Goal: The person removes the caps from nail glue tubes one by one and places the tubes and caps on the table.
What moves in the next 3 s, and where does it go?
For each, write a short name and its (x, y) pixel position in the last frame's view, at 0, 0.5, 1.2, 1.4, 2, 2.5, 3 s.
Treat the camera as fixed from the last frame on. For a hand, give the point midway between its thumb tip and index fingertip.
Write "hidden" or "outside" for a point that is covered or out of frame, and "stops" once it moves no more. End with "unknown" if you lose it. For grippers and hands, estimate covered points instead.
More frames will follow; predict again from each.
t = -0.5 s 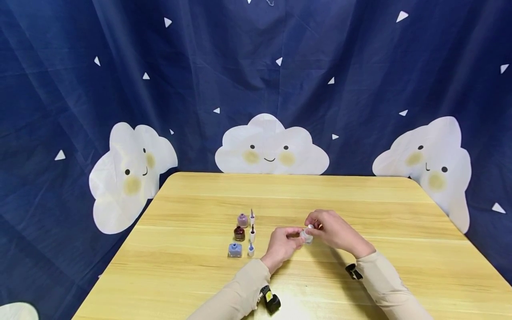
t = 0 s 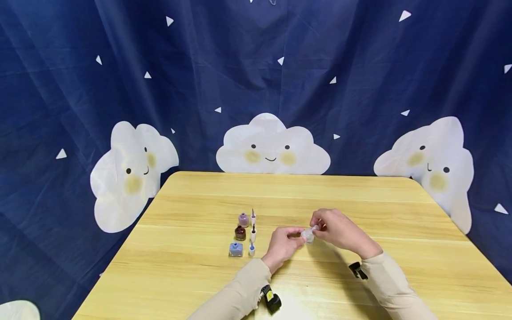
translucent white nail glue bottle: (308, 236) (308, 236) (307, 235) (307, 236) (296, 234) (246, 195) (229, 205)
white cap with white brush: (315, 228) (318, 232) (319, 231) (319, 228) (316, 213) (298, 207) (273, 207)
left hand: (306, 238) (306, 238) (305, 237) (306, 238) (293, 234) (242, 195) (224, 204)
right hand: (313, 231) (319, 235) (320, 235) (320, 233) (317, 219) (299, 213) (273, 213)

